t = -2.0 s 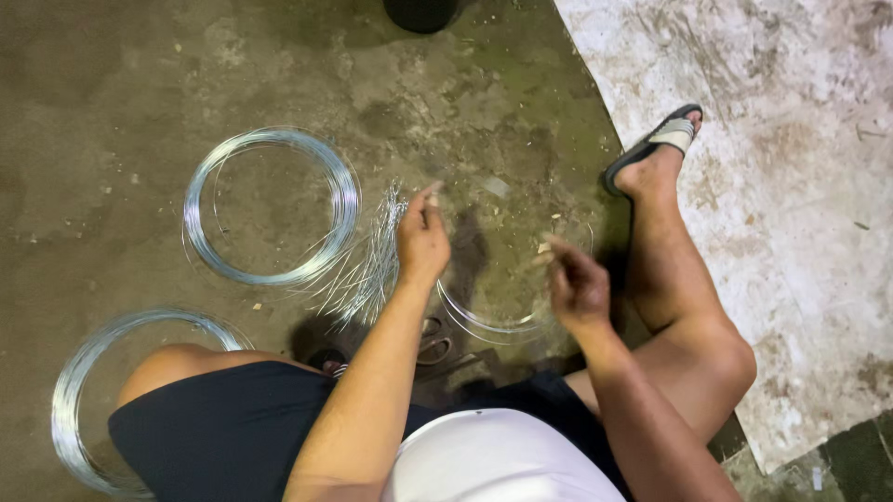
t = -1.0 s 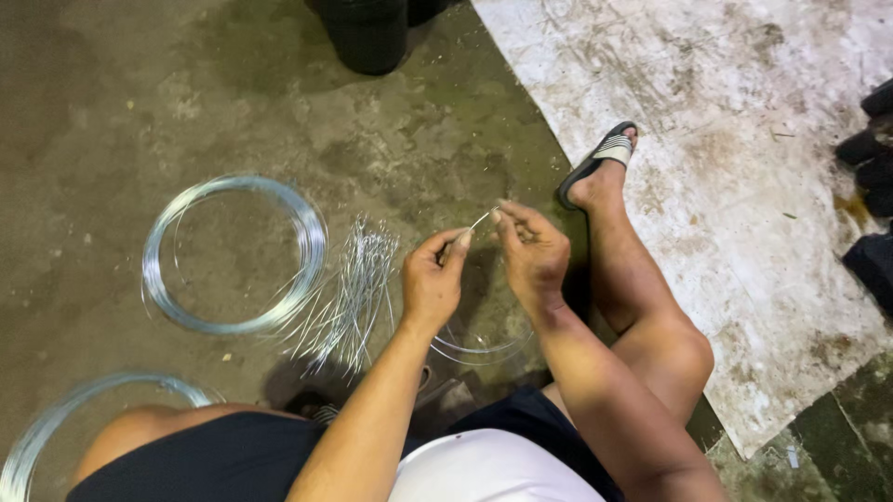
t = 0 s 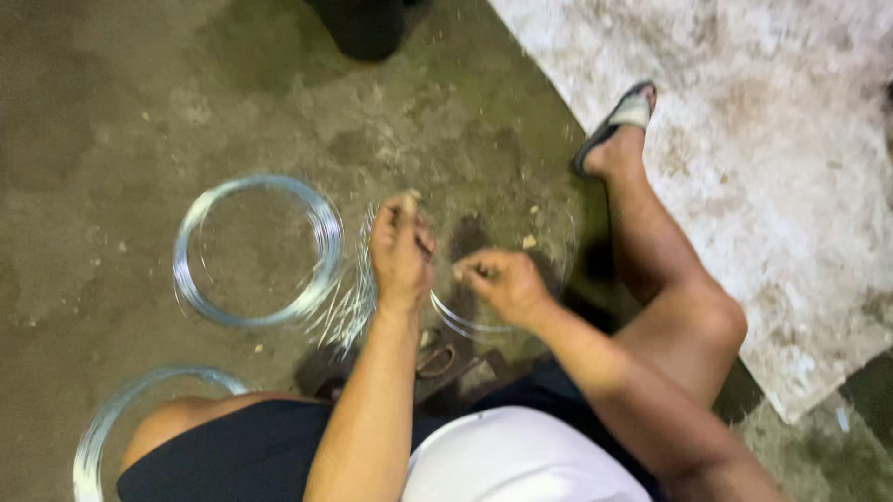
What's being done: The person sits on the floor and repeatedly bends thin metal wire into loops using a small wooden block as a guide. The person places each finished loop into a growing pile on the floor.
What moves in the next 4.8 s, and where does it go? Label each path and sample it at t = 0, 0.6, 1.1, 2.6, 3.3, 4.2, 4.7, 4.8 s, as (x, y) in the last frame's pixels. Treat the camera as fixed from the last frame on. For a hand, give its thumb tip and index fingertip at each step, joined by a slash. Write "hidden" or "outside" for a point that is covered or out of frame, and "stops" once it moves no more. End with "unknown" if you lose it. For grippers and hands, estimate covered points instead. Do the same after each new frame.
thin silver wire piece: (441, 261) (448, 240) (446, 242) (485, 244) (482, 245) (490, 225) (482, 217) (484, 235)
left hand: (408, 202)/(414, 200) (307, 201)/(319, 197) (306, 205)/(318, 202) (482, 242)/(482, 239) (479, 244)/(474, 248) (500, 262)/(485, 267) (495, 263)/(491, 272) (492, 265)/(493, 278)
right hand: (463, 276)/(461, 267) (523, 254)/(530, 245) (523, 257)/(535, 255) (497, 244)/(491, 248) (491, 246)/(489, 249) (514, 253)/(509, 262) (509, 268)/(508, 268) (511, 282)/(514, 277)

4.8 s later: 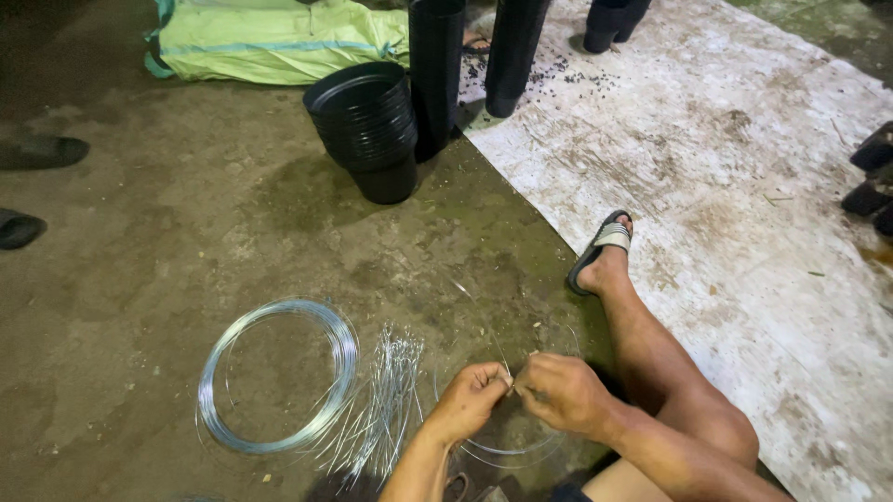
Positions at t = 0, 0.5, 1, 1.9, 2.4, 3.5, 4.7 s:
thin silver wire piece: (500, 351) (444, 305) (455, 300) (531, 384) (543, 376) (522, 364) (391, 396)
left hand: (510, 381)/(511, 394) (503, 366)/(501, 365) (503, 373)/(501, 369) (523, 389)/(525, 379) (533, 380)/(528, 376) (515, 374)/(521, 354) (397, 403)/(386, 381)
right hand: (527, 395)/(528, 390) (530, 361)/(522, 368) (517, 372)/(514, 378) (543, 395)/(554, 391) (552, 361)/(568, 380) (534, 376)/(538, 372) (517, 451)/(520, 448)

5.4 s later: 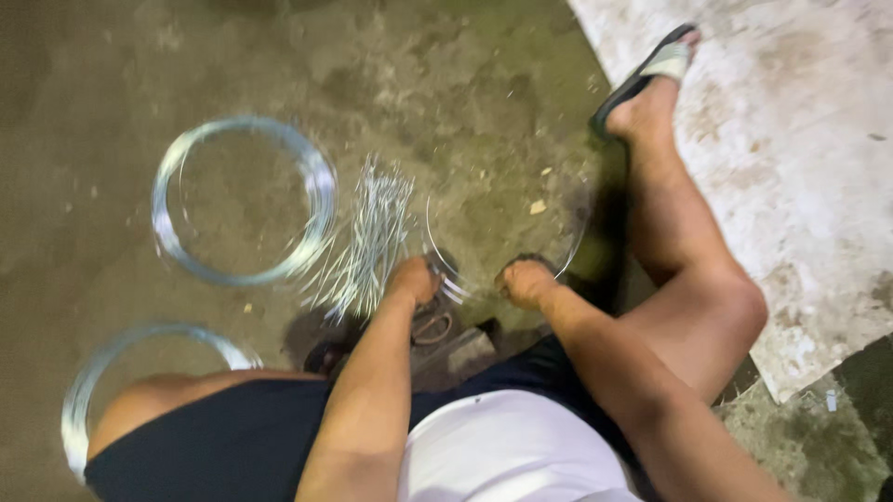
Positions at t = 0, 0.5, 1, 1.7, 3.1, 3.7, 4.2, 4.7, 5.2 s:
thin silver wire piece: (513, 293) (494, 298) (517, 260) (522, 241) (493, 198) (511, 210) (467, 228) (448, 250) (459, 237)
left hand: (440, 277)/(430, 272) (450, 241)/(453, 240) (385, 198)/(385, 189) (414, 173)/(428, 163) (492, 207)/(496, 200) (508, 218)/(515, 215) (466, 184)/(476, 180) (432, 168)/(442, 165) (350, 152)/(362, 147)
right hand: (507, 297)/(503, 289) (503, 295)/(508, 293) (583, 281)/(581, 263) (529, 255)/(521, 237) (523, 211)/(531, 180) (529, 204)/(533, 191) (495, 222)/(495, 197) (464, 263)/(462, 259) (531, 268)/(556, 268)

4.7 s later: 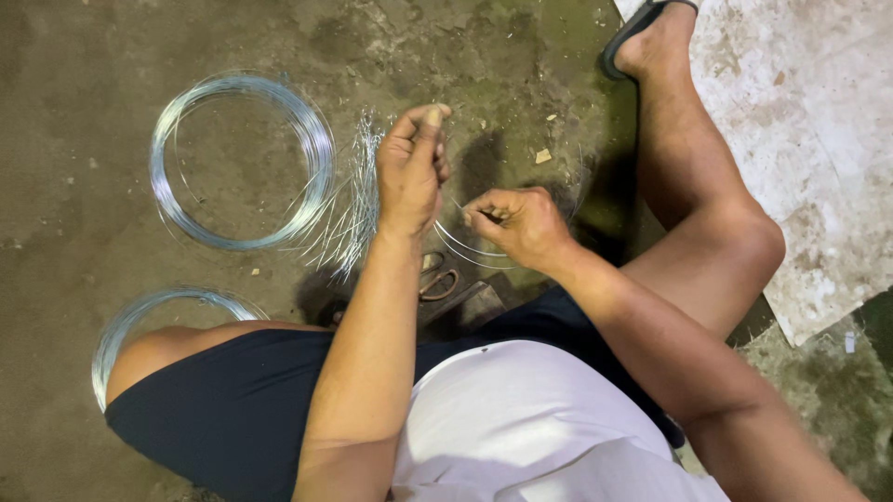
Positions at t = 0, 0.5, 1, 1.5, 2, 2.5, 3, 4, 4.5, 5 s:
thin silver wire piece: (455, 204) (464, 185) (465, 187) (469, 170) (507, 150) (509, 166) (504, 166) (509, 154) (524, 130) (530, 120)
left hand: (434, 117)/(445, 114) (345, 98)/(357, 93) (296, 107)/(313, 109) (333, 97)/(345, 92) (529, 183)/(520, 165) (522, 188)/(524, 184) (518, 183)/(519, 181) (520, 195)/(514, 213) (540, 191)/(536, 183) (540, 203)/(537, 218)
right hand: (472, 217)/(470, 213) (540, 215)/(566, 213) (572, 220)/(582, 216) (562, 205)/(563, 208) (547, 187)/(546, 188) (531, 195)/(527, 200) (532, 189)/(530, 194) (540, 214)/(541, 207) (556, 187)/(551, 195) (558, 214)/(568, 208)

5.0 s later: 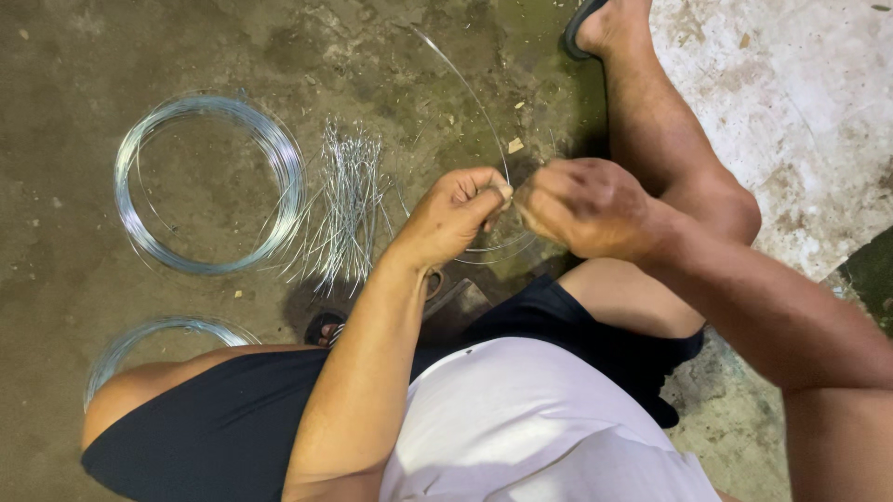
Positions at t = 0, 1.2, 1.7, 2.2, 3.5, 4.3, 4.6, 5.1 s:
thin silver wire piece: (484, 114) (498, 141) (515, 179) (535, 174) (336, 205) (342, 201) hidden hidden
thin silver wire piece: hidden hidden hidden hidden (490, 233) (492, 228) (483, 208) (508, 219)
left hand: (507, 196)/(506, 212) (512, 193)/(507, 212) (506, 183)/(519, 161) (525, 190)/(526, 168) (327, 213)/(333, 204) (345, 221)/(336, 201) (410, 211)/(409, 210) (416, 186)/(422, 185)
right hand: (525, 207)/(532, 200) (521, 204)/(534, 202) (531, 183)/(536, 185) (563, 153)/(563, 162) (484, 210)/(487, 200) (492, 229)/(492, 231) (500, 210)/(498, 204) (513, 223)/(521, 220)

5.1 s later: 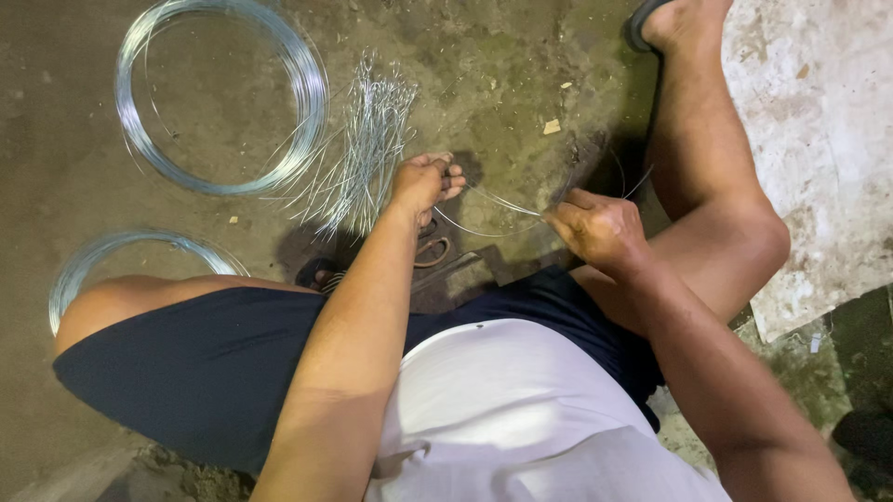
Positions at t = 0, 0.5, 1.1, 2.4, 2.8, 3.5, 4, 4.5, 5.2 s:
thin silver wire piece: (537, 213) (541, 207) (539, 238) (518, 133) (525, 136) (478, 171) (469, 177) (477, 156) (486, 168)
left hand: (445, 158)/(451, 159) (413, 133)/(417, 127) (424, 113)/(426, 93) (516, 144)/(515, 132) (520, 147)/(528, 143) (471, 108)/(484, 103) (448, 88)/(463, 86) (309, 49)/(335, 56) (288, 54)/(316, 65)
right hand: (547, 218)/(556, 217) (564, 201)/(573, 194) (598, 171)/(587, 144) (533, 125)/(534, 123) (540, 129)/(554, 99) (497, 177)/(490, 156) (483, 191)/(483, 188) (574, 196)/(586, 190) (588, 210)/(601, 206)

